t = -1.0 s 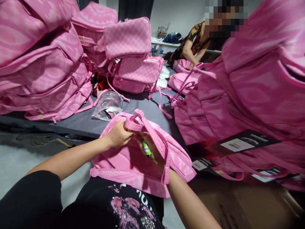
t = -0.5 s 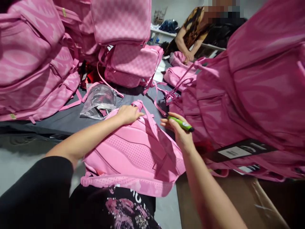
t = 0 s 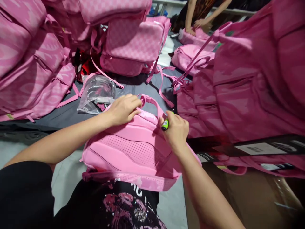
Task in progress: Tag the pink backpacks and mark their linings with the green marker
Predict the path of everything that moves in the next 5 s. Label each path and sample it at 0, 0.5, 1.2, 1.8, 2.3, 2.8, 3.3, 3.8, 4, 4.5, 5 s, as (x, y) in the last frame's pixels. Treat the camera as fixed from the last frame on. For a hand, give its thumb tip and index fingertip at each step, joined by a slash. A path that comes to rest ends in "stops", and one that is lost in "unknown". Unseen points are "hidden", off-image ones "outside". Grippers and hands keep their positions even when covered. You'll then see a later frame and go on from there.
pink patterned backpack: (136, 149) (136, 148) (136, 149) (133, 146) (132, 145) (130, 146) (128, 146) (128, 145) (129, 145) (132, 144) (138, 148)
green marker: (165, 125) (143, 135) (148, 138) (147, 129) (146, 131) (141, 129) (142, 131) (142, 130) (142, 130) (141, 131) (134, 130)
left hand: (138, 111)/(138, 106) (131, 122)/(139, 105) (135, 127)/(148, 111) (133, 122)/(142, 107) (131, 120)/(141, 108) (132, 121)/(140, 108) (131, 120)/(140, 108) (132, 120)/(140, 108) (132, 120)/(140, 109) (123, 125)/(140, 107) (123, 123)/(136, 104)
right hand: (160, 117)/(162, 113) (135, 131)/(134, 126) (140, 134)/(140, 126) (139, 131)/(136, 131) (140, 130)/(134, 128) (136, 130)/(132, 128) (136, 130)/(133, 129) (136, 131)/(133, 129) (136, 130)/(134, 129) (134, 129)/(131, 126) (129, 129)/(126, 126)

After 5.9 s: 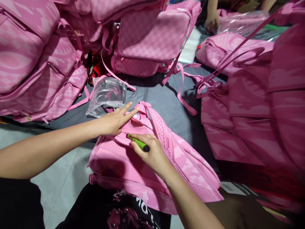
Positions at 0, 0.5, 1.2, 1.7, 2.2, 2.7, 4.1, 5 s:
green marker: (139, 143) (133, 142) (135, 142) (131, 140) (134, 139) (132, 140) (137, 138) (138, 143)
left hand: (118, 128)/(138, 109) (118, 127)/(138, 108) (118, 125)/(138, 110) (119, 125)/(137, 110) (119, 125)/(138, 109) (120, 125)/(138, 110) (111, 110)/(115, 111) (111, 110)/(111, 111)
right hand: (132, 142)/(129, 136) (127, 140)/(124, 134) (128, 139)/(125, 133) (124, 139)/(122, 133) (128, 140)/(127, 135) (127, 139)/(124, 134) (132, 137)/(130, 135) (130, 141)/(131, 138)

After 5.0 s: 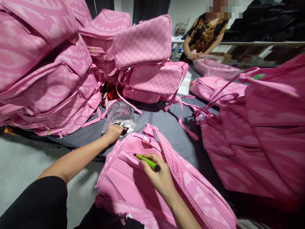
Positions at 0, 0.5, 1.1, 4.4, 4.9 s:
pink patterned backpack: (160, 184) (160, 184) (154, 188) outside (235, 32)
green marker: (149, 163) (170, 162) (156, 153) hidden hidden
small black tag: hidden (136, 137) (147, 150) hidden hidden
left hand: (121, 129)/(120, 131) (126, 136)/(130, 134) (130, 159)/(132, 155) outside (230, 45)/(241, 45)
right hand: (142, 160)/(142, 157) (162, 148)/(158, 147) (158, 155)/(150, 153) unknown

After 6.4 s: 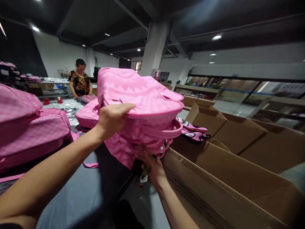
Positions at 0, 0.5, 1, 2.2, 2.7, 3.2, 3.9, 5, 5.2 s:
green marker: (148, 168) (125, 190) (101, 214) (110, 208) (129, 186) (116, 174) (103, 162) (119, 170) (117, 170)
pink patterned backpack: (139, 99) (91, 214) outside (81, 222) (84, 219) (87, 216) (95, 209) (78, 213) (77, 210)
right hand: (143, 152)/(138, 153) (98, 200)/(98, 190) outside/(70, 222) (112, 208)/(104, 196) (129, 180)/(125, 177) (108, 171)/(105, 173) (100, 162)/(100, 162) (112, 169)/(113, 171) (110, 170)/(110, 172)

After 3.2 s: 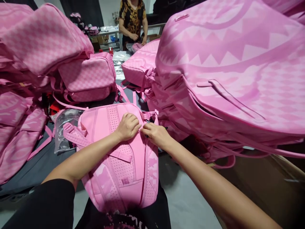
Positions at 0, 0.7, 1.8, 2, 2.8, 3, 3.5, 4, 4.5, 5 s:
green marker: (154, 140) (141, 122) (159, 137) (155, 136) (155, 136) (155, 135) (162, 154) (128, 176) (120, 171) (130, 161)
pink patterned backpack: (119, 156) (124, 155) (112, 150) (111, 148) (112, 147) (112, 148) (113, 158) (107, 201) (109, 186) (113, 178)
left hand: (140, 124)/(137, 126) (126, 108)/(119, 105) (142, 142)/(137, 137) (143, 141)/(137, 136) (142, 139)/(137, 135) (143, 141)/(137, 135) (140, 140)/(132, 130) (109, 164)/(111, 165) (114, 144)/(117, 120) (114, 146)/(119, 120)
right hand: (144, 132)/(141, 133) (138, 120)/(137, 121) (150, 133)/(150, 136) (146, 132)/(147, 134) (146, 132)/(146, 135) (146, 132)/(146, 135) (149, 146)/(152, 133) (124, 166)/(114, 164) (113, 168)/(110, 164) (121, 159)/(121, 148)

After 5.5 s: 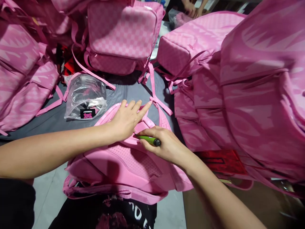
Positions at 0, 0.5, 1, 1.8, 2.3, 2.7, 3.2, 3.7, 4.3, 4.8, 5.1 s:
green marker: (148, 140) (151, 142) (145, 139) (144, 142) (144, 142) (137, 139) (137, 142) (129, 136) (128, 133) (128, 132) (132, 135)
pink patterned backpack: (126, 159) (124, 154) (125, 152) (124, 154) (127, 156) (133, 159) (138, 155) (138, 155) (135, 152) stops
left hand: (135, 125)/(150, 102) (134, 120)/(149, 102) (134, 119)/(149, 102) (136, 117)/(147, 103) (121, 130)/(142, 100) (120, 126)/(140, 101) (115, 120)/(137, 98) (113, 120)/(134, 96) (113, 118)/(132, 99) stops
right hand: (142, 141)/(137, 140) (144, 140)/(141, 138) (139, 139)/(136, 135) (137, 139)/(134, 137) (135, 139)/(131, 133) (131, 138)/(127, 130) (131, 140)/(125, 136) (124, 135)/(120, 126) (123, 133)/(122, 127) (124, 134)/(119, 128) (126, 133)/(119, 127)

